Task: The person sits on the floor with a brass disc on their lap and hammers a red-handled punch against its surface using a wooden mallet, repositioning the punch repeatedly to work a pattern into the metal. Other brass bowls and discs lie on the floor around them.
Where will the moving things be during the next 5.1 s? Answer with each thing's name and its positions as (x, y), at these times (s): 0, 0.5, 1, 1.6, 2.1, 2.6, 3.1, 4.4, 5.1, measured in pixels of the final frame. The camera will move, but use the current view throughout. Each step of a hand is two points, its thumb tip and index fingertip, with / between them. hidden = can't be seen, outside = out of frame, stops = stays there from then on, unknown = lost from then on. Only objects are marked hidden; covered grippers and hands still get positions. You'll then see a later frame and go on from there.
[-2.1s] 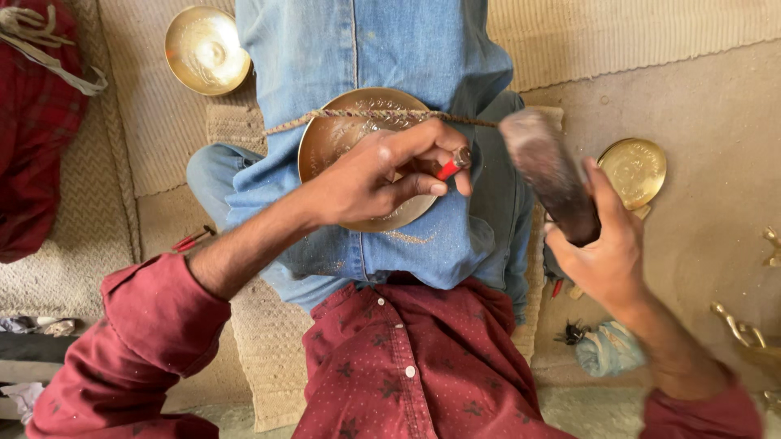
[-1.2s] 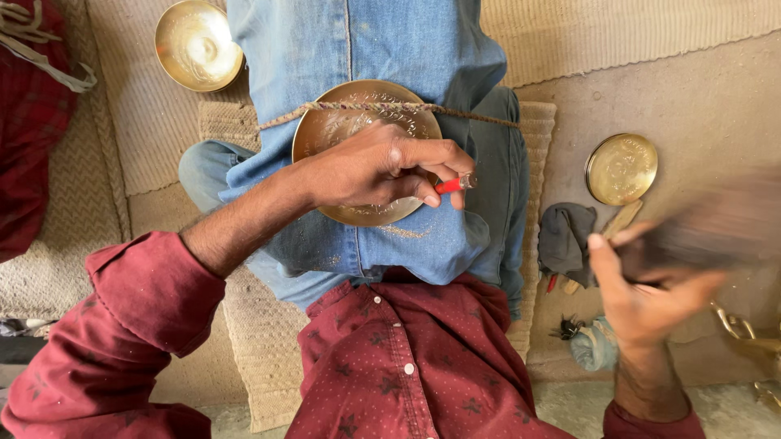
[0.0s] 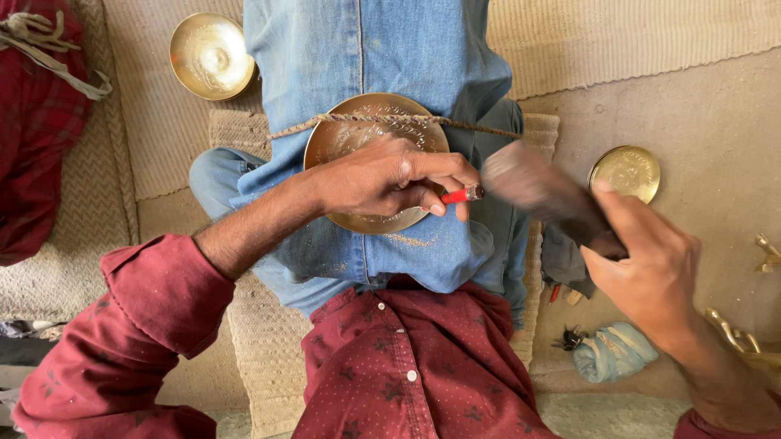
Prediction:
red-handled metal punch: (456, 196) (454, 194) (450, 190) (450, 187) (451, 190) (451, 191) (449, 182) (449, 192) (451, 190)
dark wooden mallet: (555, 201) (669, 180) (567, 183) (597, 159) (554, 176) (540, 183) (547, 173) (537, 189) (613, 160)
left hand: (443, 208)/(477, 185) (442, 208)/(473, 183) (437, 197)/(465, 175) (439, 198)/(466, 175) (439, 200)/(469, 179) (440, 203)/(469, 178) (441, 200)/(459, 167) (438, 203)/(465, 177) (440, 204)/(468, 178)
right hand: (585, 233)/(611, 181) (590, 225)/(647, 183) (585, 214)/(620, 182) (570, 218)/(605, 157) (578, 217)/(607, 160) (580, 216)/(604, 165) (573, 212)/(586, 164) (586, 222)/(607, 168) (594, 220)/(601, 163)

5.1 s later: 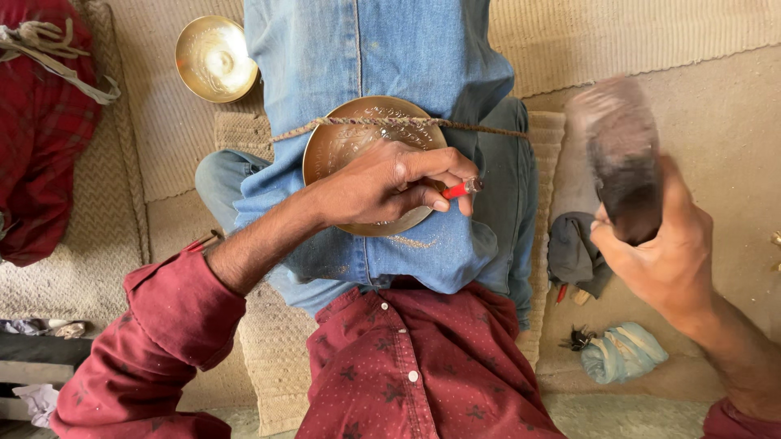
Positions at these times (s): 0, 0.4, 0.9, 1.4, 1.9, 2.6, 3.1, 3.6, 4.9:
red-handled metal punch: (456, 190) (456, 184) (298, 99) (275, 130) (294, 113) (301, 140) (303, 151) (308, 175) (445, 121)
dark wooden mallet: (622, 159) (633, 165) (575, 192) (521, 258) (520, 288) (520, 288) (520, 288) (520, 288) (523, 277)
twisted rope: (393, 121) (393, 121) (393, 121) (393, 121) (402, 98) (418, 131) (421, 141) (390, 181) (403, 190)
left hand: (445, 205)/(473, 178) (446, 202)/(467, 173) (320, 125)/(300, 91) (298, 131)/(297, 110) (322, 119)/(314, 112) (321, 134)/(312, 120) (328, 160)/(311, 137) (347, 199)/(317, 162) (438, 158)/(452, 116)
right hand: (603, 219)/(609, 161) (613, 209)/(662, 159) (551, 205)/(572, 174) (528, 218)/(520, 185) (527, 20)/(521, 21) (551, 57)/(548, 50) (538, 136)/(545, 132) (455, 202)/(468, 171) (548, 266)/(536, 233)

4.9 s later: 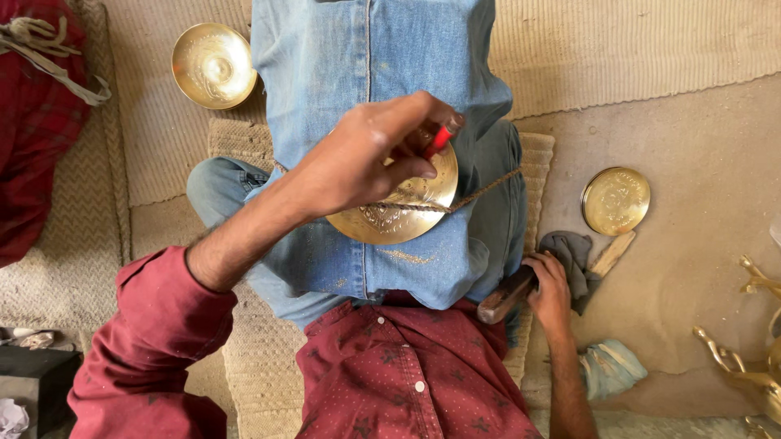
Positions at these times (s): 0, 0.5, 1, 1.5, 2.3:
red-handled metal punch: (441, 138) (450, 169) (453, 186) stops
dark wooden mallet: (510, 293) (630, 226) (610, 236) (624, 266) (565, 224)
left hand: (433, 173)/(448, 134) (433, 185)/(474, 153) (440, 203)/(488, 180) (434, 206)/(485, 186) (436, 203)/(482, 175)
right hand: (533, 281)/(521, 249) (539, 286)/(565, 257) (522, 275)/(578, 244) (534, 257)/(587, 250) (523, 247)/(569, 223)

